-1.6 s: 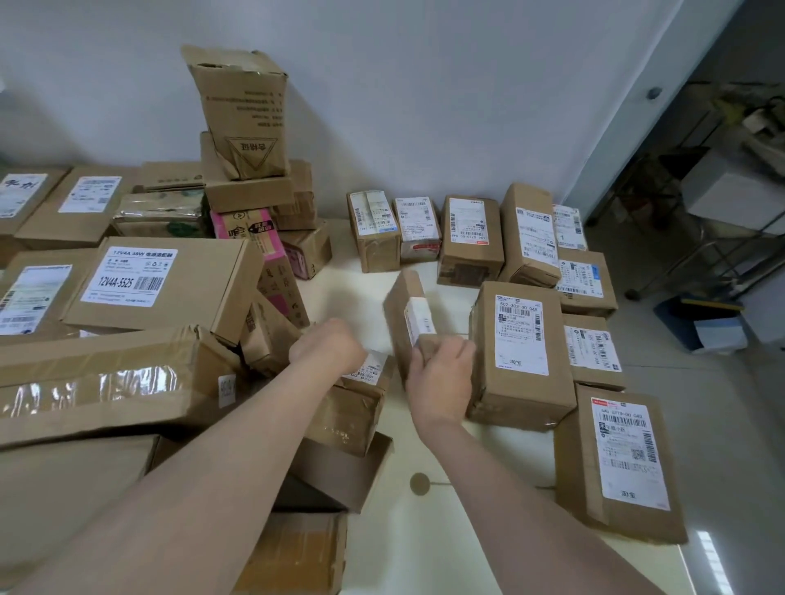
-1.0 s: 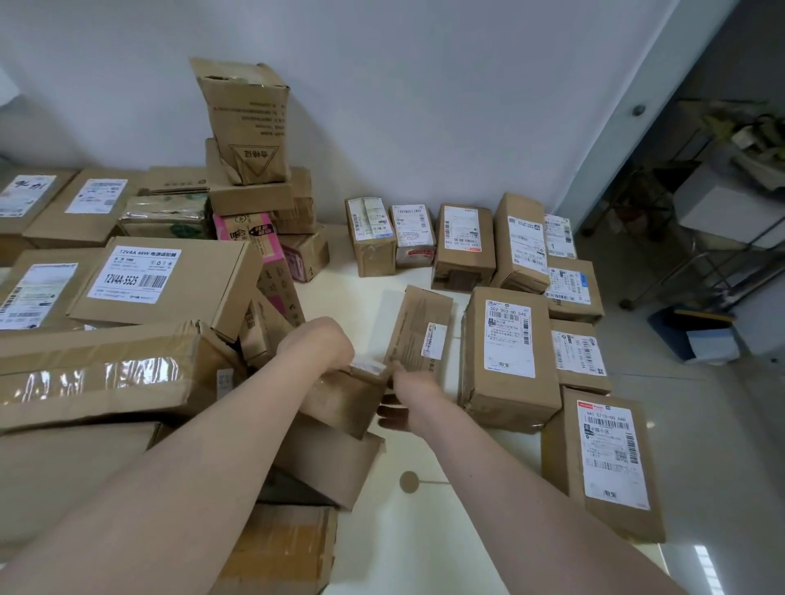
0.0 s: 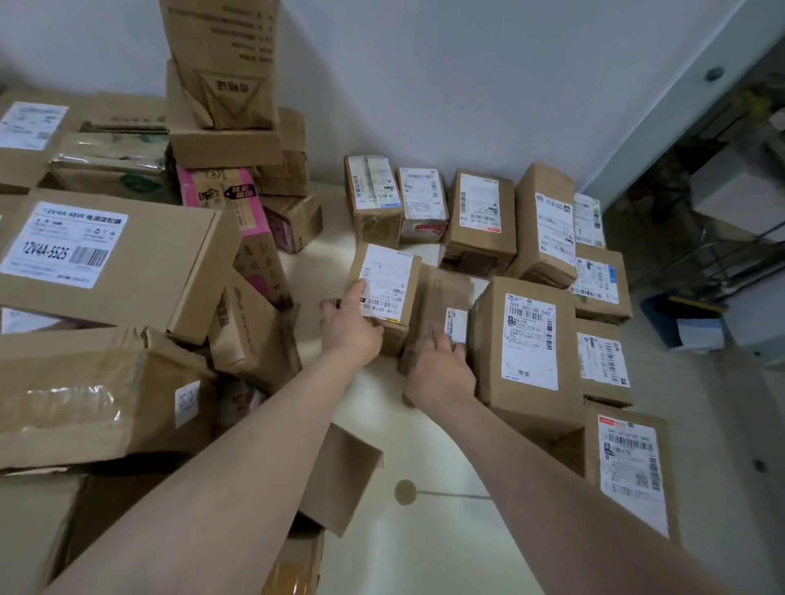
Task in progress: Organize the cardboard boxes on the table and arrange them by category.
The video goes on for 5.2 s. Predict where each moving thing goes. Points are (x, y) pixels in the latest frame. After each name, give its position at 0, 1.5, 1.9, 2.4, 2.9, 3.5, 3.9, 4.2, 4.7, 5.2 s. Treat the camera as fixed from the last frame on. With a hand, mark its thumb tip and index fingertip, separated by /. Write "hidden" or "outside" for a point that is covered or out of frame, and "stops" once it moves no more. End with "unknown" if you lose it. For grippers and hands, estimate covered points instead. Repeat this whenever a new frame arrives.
small box with blue-edged label: (334, 478) (461, 516) (487, 535) (533, 498) (529, 484) stops
large taped box with red-cornered label: (98, 399) (98, 399) (98, 399) (98, 399) (98, 399) (63, 379) (272, 390) (401, 458) (409, 465) (423, 443)
left hand: (375, 323)/(358, 278) (406, 413)/(424, 434) (449, 493)/(442, 449) (513, 544)/(489, 489) (332, 413)/(330, 340) outside outside/(100, 248) (292, 327)/(337, 355) (347, 422)/(349, 382) (388, 517)/(395, 464)
right hand: (414, 373)/(430, 331) (525, 505)/(466, 519) (525, 553)/(489, 566) outside/(561, 592) (423, 495)/(412, 482) (36, 461)/(147, 312) (317, 489)/(398, 382) (493, 519)/(479, 529) (462, 579)/(459, 549) (428, 566)/(427, 565)

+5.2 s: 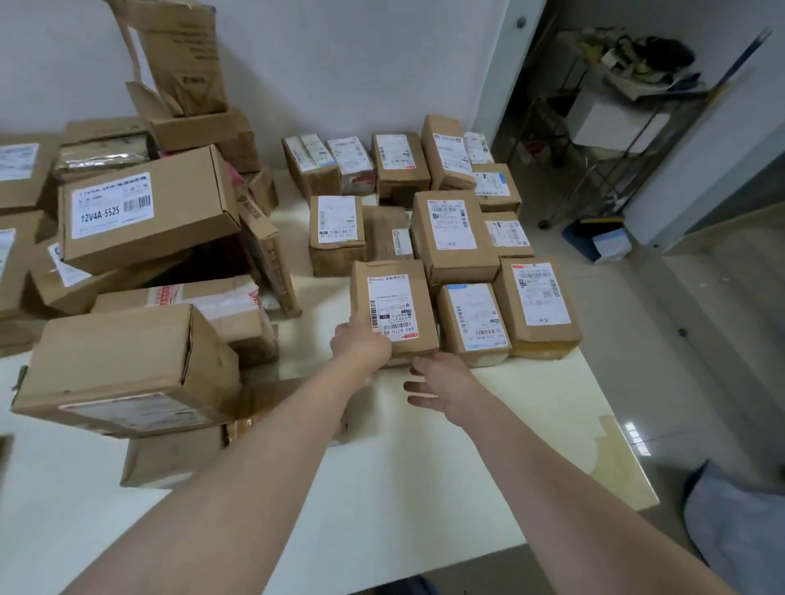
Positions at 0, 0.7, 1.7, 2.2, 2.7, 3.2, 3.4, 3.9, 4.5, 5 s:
chunky brown box with long label: (129, 368) (139, 379) (46, 474) stops
flat 12V4A-5525 adapter box: (147, 209) (147, 209) (147, 209) (146, 210) (260, 209) (504, 361) (550, 409) (549, 418) (561, 398) (561, 398)
small box with orange tape: (270, 411) (270, 411) (270, 411) (270, 411) (270, 411) (270, 411) (270, 411) (270, 411) (290, 433) (441, 448)
left hand: (378, 340)/(375, 317) (87, 264)/(87, 275) outside (71, 232)/(49, 240) (119, 176)/(111, 174) (477, 288)/(474, 291) (540, 366)/(527, 346) (464, 371)/(464, 343) (238, 426)/(267, 378) (424, 436)/(410, 396)
right hand: (414, 365)/(412, 362) (136, 419)/(119, 289) (55, 357)/(58, 341) (167, 224)/(217, 193) (313, 229)/(338, 248) (545, 377)/(535, 374) (595, 431)/(590, 425) (576, 403)/(576, 391) (319, 461)/(316, 382) (469, 458)/(481, 452)

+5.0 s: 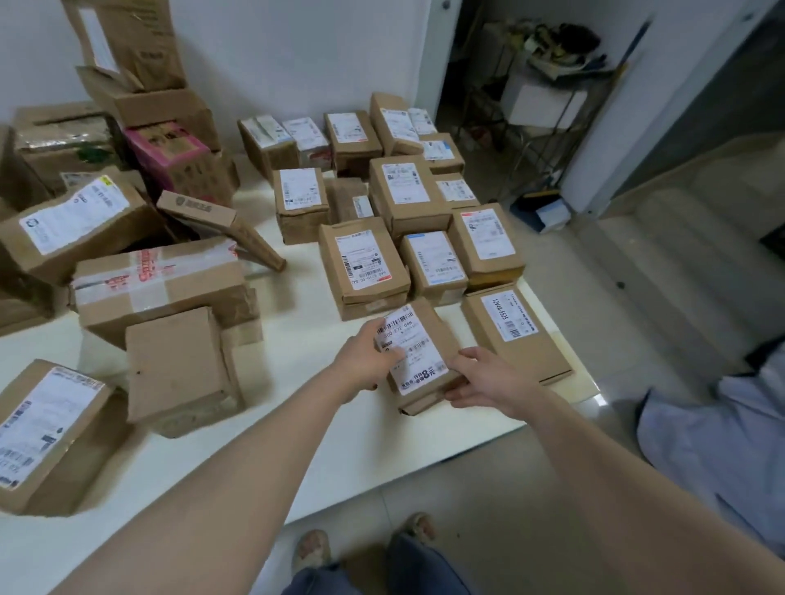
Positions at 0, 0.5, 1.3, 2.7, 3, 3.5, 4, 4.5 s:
small box with orange tape: (417, 353) (461, 326) (448, 328) stops
thin printed cardboard box: (221, 228) (221, 228) (217, 200) (392, 370) (402, 363) stops
crumpled brown box: (129, 43) (129, 43) (129, 43) (129, 43) (129, 43) (129, 43) (118, 30) (200, 34)
flat 12V4A-5525 adapter box: (145, 102) (145, 102) (145, 102) (145, 102) (145, 102) (145, 102) (146, 115) (151, 82)
left hand: (402, 343)/(386, 318) (451, 325)/(432, 294) (159, 244)/(132, 208) (356, 347)/(332, 332) (253, 283)/(238, 251) (96, 150)/(68, 115) (104, 73)/(78, 83) (113, 58)/(77, 50)
right hand: (441, 358)/(452, 359) (493, 311)/(490, 310) (221, 225)/(212, 212) (432, 298)/(423, 301) (368, 259)/(364, 266) (201, 195)/(206, 190) (88, 11)/outside (195, 27)/(243, 39)

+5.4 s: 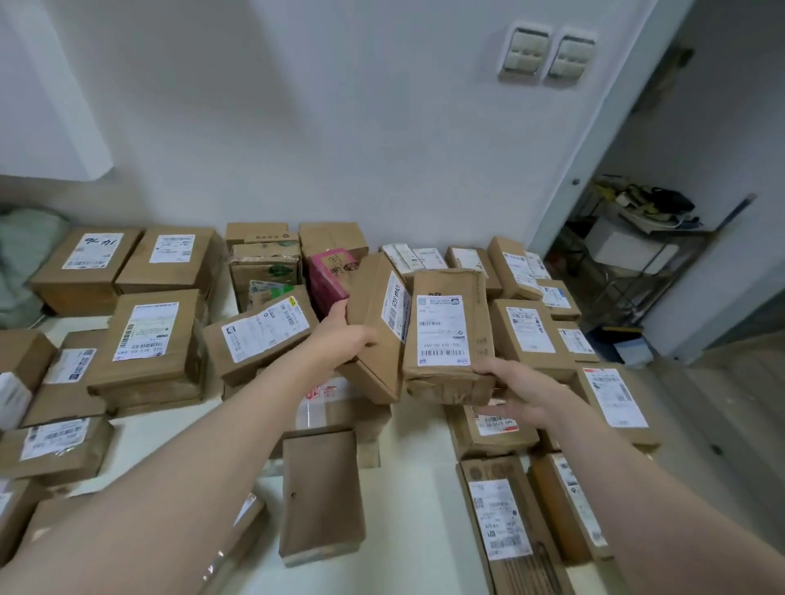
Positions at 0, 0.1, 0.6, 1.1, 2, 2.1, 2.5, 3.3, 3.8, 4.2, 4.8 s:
crumpled brown box: (448, 334) (448, 350) (464, 435) (430, 517) (453, 539) (453, 539) hidden hidden hidden hidden hidden
flat 12V4A-5525 adapter box: (378, 325) (372, 343) (384, 445) (344, 544) (401, 494) (401, 494) hidden hidden hidden hidden hidden
taped box with handwritten number: (334, 242) (334, 242) (334, 242) (334, 242) (334, 242) (334, 242) (334, 242) (346, 273) (349, 327) stops
small taped box with barcode label: hidden hidden hidden hidden hidden hidden hidden hidden (336, 250) (333, 266) (360, 269)
narrow brown box with small label: hidden hidden hidden hidden hidden hidden (322, 221) (322, 221) (322, 221) (327, 227) (330, 241)
left hand: (380, 335)/(353, 303) (385, 341)/(356, 323) (402, 487)/(376, 462) (369, 594)/(327, 536) (339, 366)/(337, 341) (322, 324)/(317, 297) (322, 246)/(311, 224) (332, 278)/(339, 234) (350, 269)/(335, 288) (326, 240)/(322, 219) (313, 252)/(308, 230)
right hand: (469, 369)/(464, 365) (470, 385)/(464, 378) (509, 486)/(494, 477) (484, 569)/(491, 570) (424, 379)/(436, 395) (425, 337)/(430, 352) (375, 255)/(383, 258) (375, 253)/(376, 251) (372, 268)/(374, 274) (335, 292)/(360, 263) (376, 278)/(372, 291)

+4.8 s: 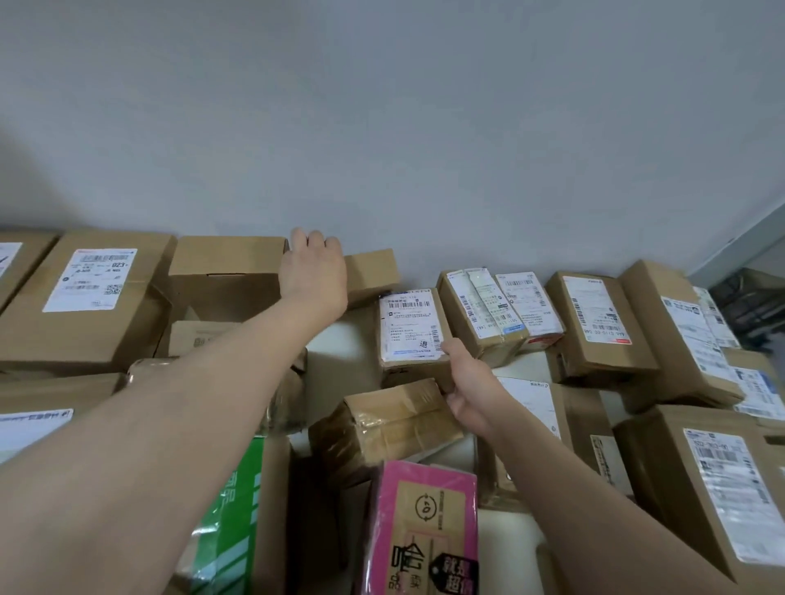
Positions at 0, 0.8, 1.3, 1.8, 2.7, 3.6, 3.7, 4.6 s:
small taped box with barcode label: (412, 334) (420, 337) (409, 323) (416, 318) stops
narrow brown box with small label: (362, 276) (351, 296) (325, 281) (346, 276) (365, 288) (359, 291) stops
square brown box with QR label: (227, 272) (227, 272) (227, 272) (227, 272) (227, 272) (229, 287) stops
left hand: (332, 291)/(324, 249) (392, 310)/(382, 272) (352, 330)/(342, 277) (304, 279)/(298, 271) (361, 319)/(353, 299) (198, 286)/(168, 265) (196, 300)/(177, 250) (182, 319)/(190, 292)
right hand: (437, 343)/(428, 356) (435, 369)/(434, 372) (435, 353)/(429, 350) (438, 317)/(439, 305) (411, 335)/(407, 316) (246, 264)/(286, 244) (232, 267)/(271, 250) (252, 308)/(248, 302)

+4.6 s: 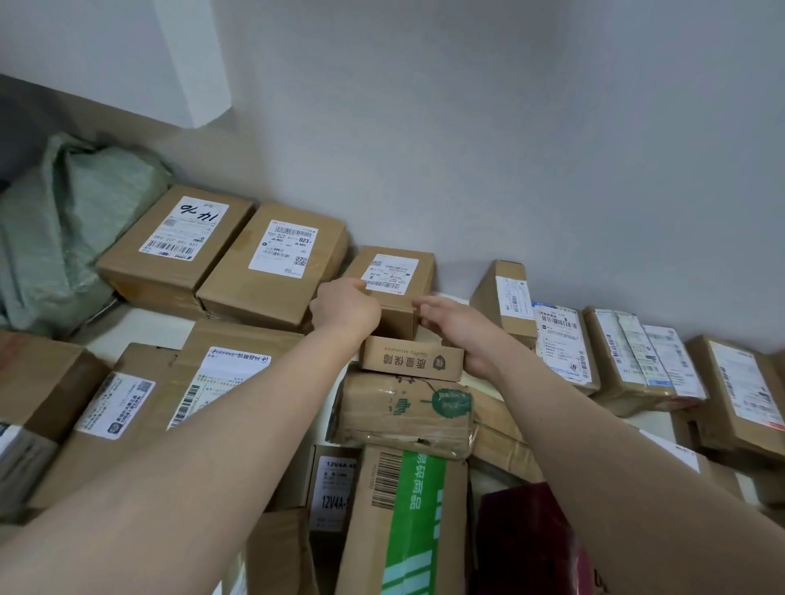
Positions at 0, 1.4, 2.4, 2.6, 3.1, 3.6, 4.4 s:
pink and brown box: (534, 542) (534, 542) (534, 542) (534, 542) (534, 542) (528, 572) (507, 464)
taped box with handwritten number: (503, 436) (503, 436) (503, 436) (496, 423) (637, 409) (616, 456) (603, 480)
flat box with printed edge and slanted label: (412, 359) (491, 279) (455, 327) (461, 331) stops
left hand: (359, 301)/(362, 278) (444, 298)/(420, 282) (452, 332)/(444, 329) (472, 337)/(464, 314) (577, 375)/(555, 344) (645, 544)/(559, 443) (610, 454)/(523, 354)
right hand: (421, 305)/(411, 298) (555, 275)/(571, 273) (513, 376)/(513, 346) (517, 461)/(516, 377) (700, 423)/(701, 420) (673, 466)/(640, 485) (659, 485)/(632, 492)

